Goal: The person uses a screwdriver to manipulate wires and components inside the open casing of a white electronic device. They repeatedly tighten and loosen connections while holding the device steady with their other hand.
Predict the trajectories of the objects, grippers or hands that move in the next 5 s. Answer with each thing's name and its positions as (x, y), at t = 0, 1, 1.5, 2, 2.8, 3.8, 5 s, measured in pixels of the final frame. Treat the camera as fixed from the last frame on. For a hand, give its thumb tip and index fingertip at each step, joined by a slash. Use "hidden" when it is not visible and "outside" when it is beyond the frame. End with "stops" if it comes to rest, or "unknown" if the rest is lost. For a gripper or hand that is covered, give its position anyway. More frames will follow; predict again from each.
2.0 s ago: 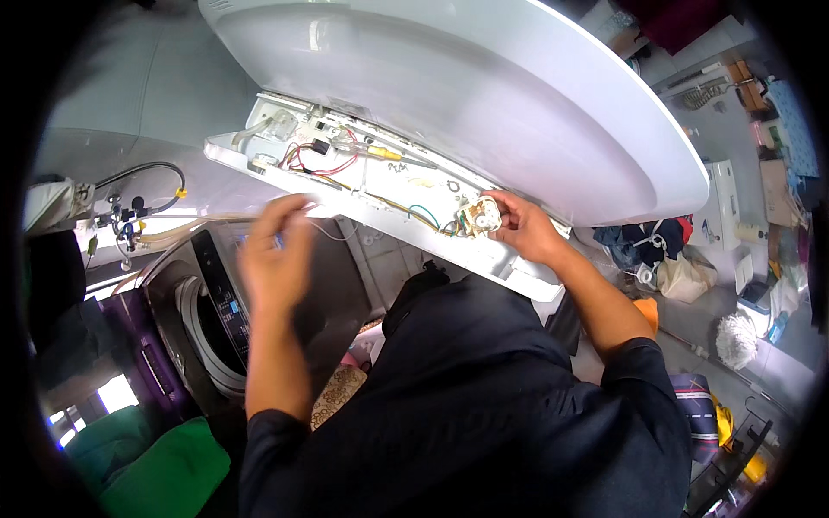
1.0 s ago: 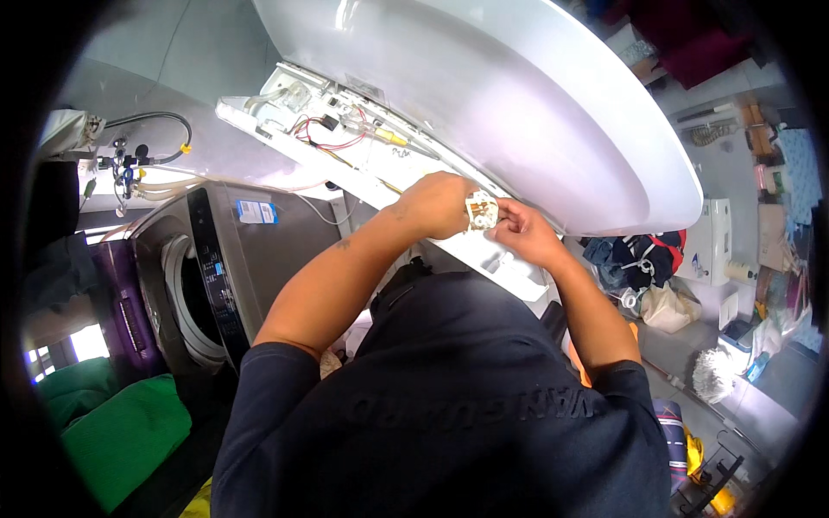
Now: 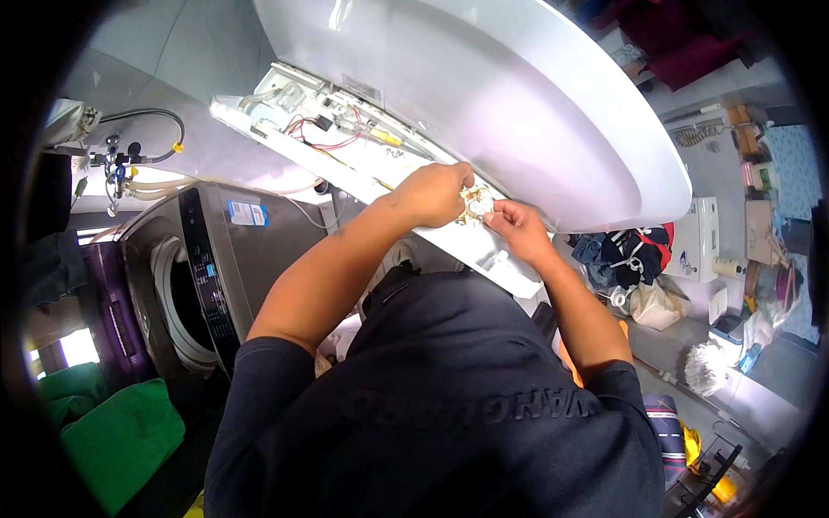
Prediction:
small white timer switch with wires: (477, 202) (471, 206) (472, 206) (469, 201) (466, 201) (445, 192) (456, 202)
left hand: (458, 202)/(463, 183) (457, 191)/(454, 191) (451, 195)/(454, 188) (456, 215)/(445, 194) (457, 210)/(442, 197) (433, 192)/(431, 185) (440, 206)/(442, 190)
right hand: (484, 216)/(481, 211) (478, 218)/(477, 218) (476, 219)/(478, 219) (463, 213)/(485, 224) (462, 209)/(487, 224) (466, 200)/(489, 225) (473, 209)/(475, 201)

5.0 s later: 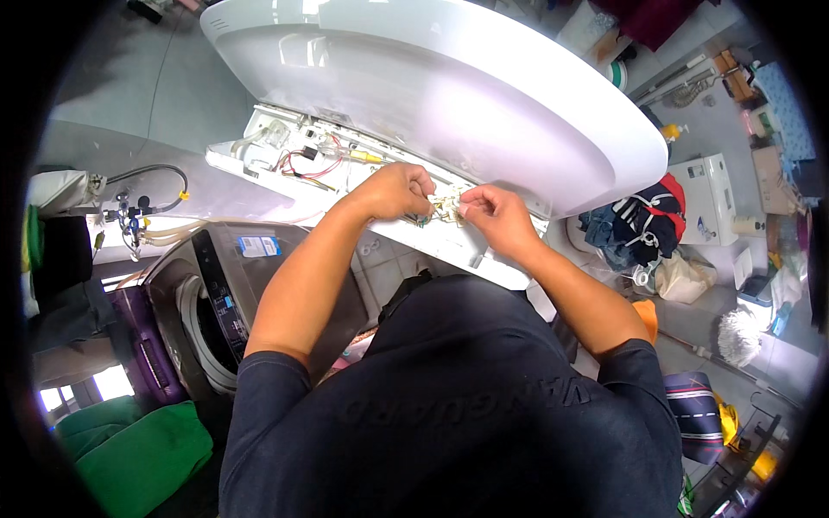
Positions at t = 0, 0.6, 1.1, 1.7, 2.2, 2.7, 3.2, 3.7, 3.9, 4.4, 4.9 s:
small white timer switch with wires: (444, 206) (438, 205) (429, 207) (429, 207) (430, 205) (429, 206) (427, 204) (429, 203) (430, 203) (429, 197) (427, 195)
left hand: (429, 213)/(429, 197) (426, 220)/(434, 195) (436, 189)/(433, 195) (432, 186)/(428, 194) (433, 184)/(430, 193) (430, 185)/(435, 191) (420, 178)/(431, 188) (424, 177)/(430, 189) (426, 178)/(430, 189) (436, 179)/(434, 190) (426, 179)/(420, 177)
right hand: (461, 211)/(464, 202) (451, 210)/(450, 196) (439, 206)/(436, 197) (439, 201)/(438, 199) (446, 197)/(442, 196) (477, 200)/(472, 196) (445, 208)/(443, 205) (444, 214)/(435, 189) (441, 218)/(434, 190) (483, 208)/(480, 193) (533, 212)/(526, 218)

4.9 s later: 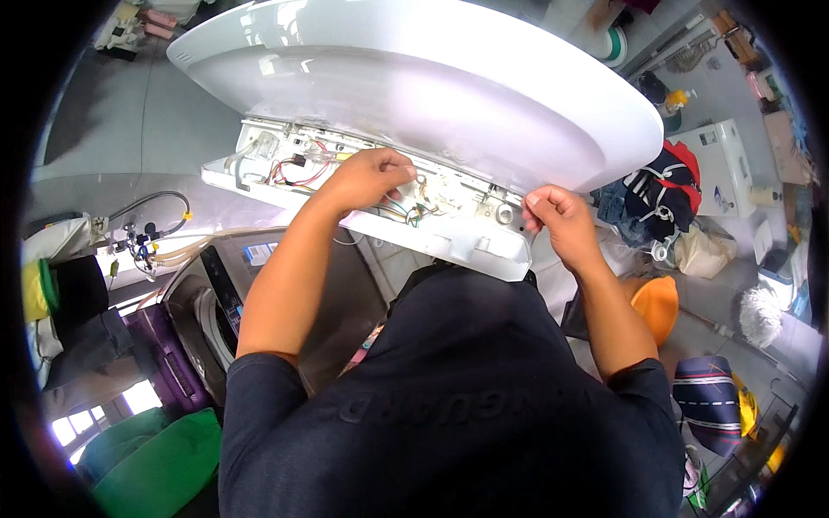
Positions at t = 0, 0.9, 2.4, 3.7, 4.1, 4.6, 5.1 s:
small white timer switch with wires: (417, 189) (441, 190) (462, 200) (415, 184) stops
left hand: (413, 173)/(409, 172) (434, 213)/(427, 176) (443, 225)/(446, 190) (404, 201)/(423, 183) (409, 203)/(416, 183) (287, 178)/(293, 179) (372, 291)/(370, 285)
right hand: (529, 197)/(523, 204) (495, 219)/(491, 202) (478, 213)/(478, 195) (522, 228)/(513, 219) (483, 220)/(475, 201) (548, 233)/(536, 232) (583, 260)/(573, 271)

